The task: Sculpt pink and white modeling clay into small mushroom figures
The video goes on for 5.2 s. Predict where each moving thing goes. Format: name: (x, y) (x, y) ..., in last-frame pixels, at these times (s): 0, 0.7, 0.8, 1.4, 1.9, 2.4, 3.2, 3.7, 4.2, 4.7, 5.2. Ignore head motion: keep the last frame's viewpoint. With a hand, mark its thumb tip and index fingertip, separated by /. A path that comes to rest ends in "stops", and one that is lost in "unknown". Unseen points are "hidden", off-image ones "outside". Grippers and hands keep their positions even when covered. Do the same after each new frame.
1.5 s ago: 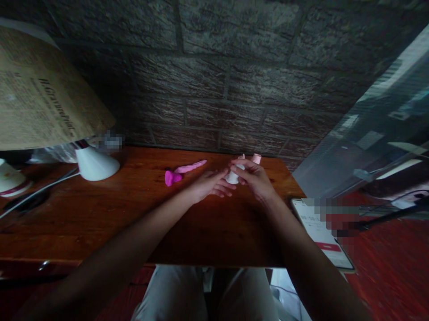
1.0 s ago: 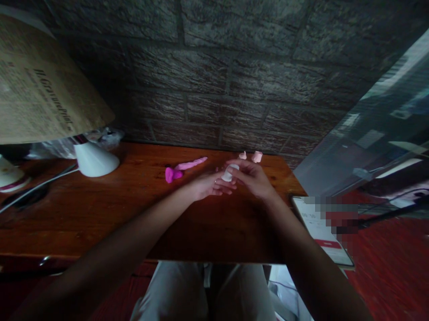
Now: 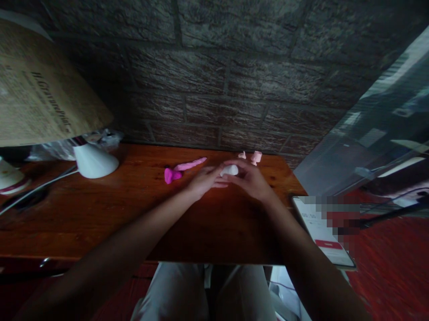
left hand: (224, 165)/(230, 170) (225, 160)/(231, 165) (225, 159)/(231, 164) (222, 160)/(228, 161) (221, 156)/(229, 163) (221, 158)/(232, 164) (224, 162)/(235, 165) (225, 167)/(236, 172) (227, 168)/(236, 171) (236, 179)/(236, 163) (229, 171)/(233, 168)
right hand: (224, 177)/(223, 165) (224, 172)/(225, 163) (223, 172)/(225, 162) (222, 174)/(223, 160) (220, 173)/(221, 159) (221, 172)/(224, 159) (223, 171)/(223, 162) (220, 175)/(221, 166) (225, 166)/(223, 170) (231, 160)/(230, 171) (239, 153)/(236, 167)

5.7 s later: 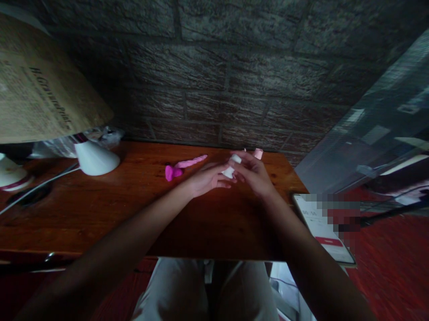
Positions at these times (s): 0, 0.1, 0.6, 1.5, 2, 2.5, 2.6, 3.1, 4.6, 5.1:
left hand: (231, 165)/(235, 170) (232, 165)/(237, 171) (232, 170)/(235, 171) (235, 177)/(236, 171) (235, 179)/(236, 169) (234, 176)/(236, 168) (235, 178)/(236, 168) (234, 179)/(234, 170) (226, 161)/(230, 160) (224, 162)/(226, 155)
right hand: (230, 163)/(228, 155) (233, 159)/(228, 156) (234, 158)/(229, 160) (235, 156)/(226, 164) (234, 157)/(227, 168) (235, 156)/(226, 166) (234, 156)/(227, 167) (225, 166)/(225, 165) (225, 165)/(224, 158) (224, 166)/(221, 159)

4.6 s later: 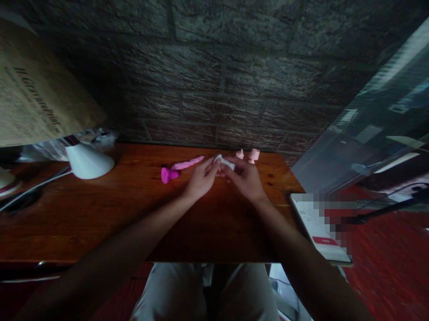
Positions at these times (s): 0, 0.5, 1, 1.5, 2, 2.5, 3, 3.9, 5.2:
white clay mushroom: (225, 162) (225, 161) (221, 165) (222, 164) (222, 165) (221, 162) (218, 159) (222, 160) (226, 172)
left hand: (223, 161)/(227, 160) (221, 162)/(223, 155) (219, 158)/(223, 162) (221, 158)/(223, 163) (216, 154)/(220, 158) (214, 156)/(219, 155) (213, 158)/(218, 156) (217, 160)/(220, 159) (223, 162)/(225, 163)
right hand: (221, 166)/(221, 158) (221, 166)/(218, 159) (217, 172)/(217, 158) (220, 171)/(217, 157) (218, 170)/(217, 159) (218, 169)/(219, 158) (223, 167)/(226, 153) (231, 156)/(228, 164) (227, 161)/(226, 169)

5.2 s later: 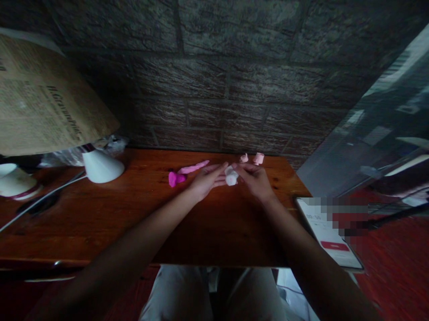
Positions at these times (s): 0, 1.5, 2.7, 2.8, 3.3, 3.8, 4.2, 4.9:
white clay mushroom: (231, 176) (229, 169) (230, 169) (230, 167) (233, 165) (231, 167) (228, 163) (230, 162)
left hand: (228, 166)/(230, 167) (225, 164)/(227, 165) (225, 166)/(227, 167) (224, 165)/(227, 167) (226, 162)/(228, 180) (225, 165)/(234, 177) (224, 161)/(229, 175) (237, 175)/(234, 167)
right hand: (233, 165)/(232, 173) (236, 159)/(233, 173) (234, 163)/(237, 177) (233, 164)/(237, 176) (234, 162)/(234, 174) (236, 161)/(233, 161) (232, 163)/(226, 164) (237, 160)/(231, 167)

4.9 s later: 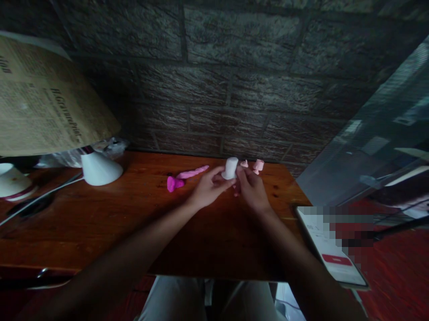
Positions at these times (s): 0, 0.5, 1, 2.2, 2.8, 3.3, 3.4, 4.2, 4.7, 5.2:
white clay mushroom: (230, 169) (235, 178) (237, 171) (227, 175) (230, 171) (231, 174) (229, 176) (227, 176) (237, 173) (232, 172)
left hand: (237, 182)/(234, 174) (239, 193)/(236, 178) (237, 180)/(230, 170) (224, 167)/(227, 170) (221, 167)/(225, 170) (225, 170)/(228, 169) (224, 170)/(227, 170) (224, 167)/(228, 171) (227, 172)/(231, 168) (237, 181)/(236, 166)
right hand: (237, 167)/(231, 174) (228, 186)/(229, 175) (235, 169)/(236, 179) (226, 182)/(227, 173) (227, 177)/(231, 174) (226, 179)/(226, 170) (226, 180)/(226, 171) (227, 182)/(224, 170) (228, 175)/(234, 173) (227, 179)/(228, 178)

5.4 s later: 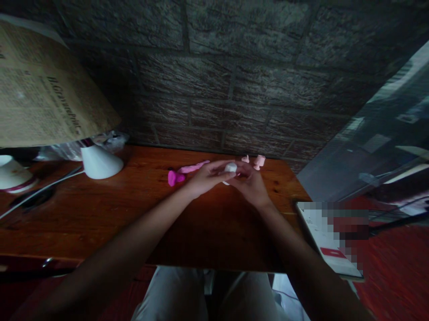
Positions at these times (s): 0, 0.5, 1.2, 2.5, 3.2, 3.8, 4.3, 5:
white clay mushroom: (229, 172) (226, 175) (223, 178) (231, 172) (231, 170) (234, 174) (235, 182) (230, 180)
left hand: (235, 176)/(237, 163) (234, 177)/(235, 169) (232, 171)/(237, 174) (232, 170)/(238, 166) (237, 180)/(234, 166) (241, 185)/(242, 172) (240, 195)/(242, 184) (235, 191)/(236, 179)
right hand: (225, 176)/(227, 166) (220, 183)/(228, 160) (218, 186)/(226, 157) (233, 170)/(231, 162) (229, 175)/(229, 166) (240, 166)/(228, 168) (240, 175)/(227, 176) (236, 173)/(224, 165)

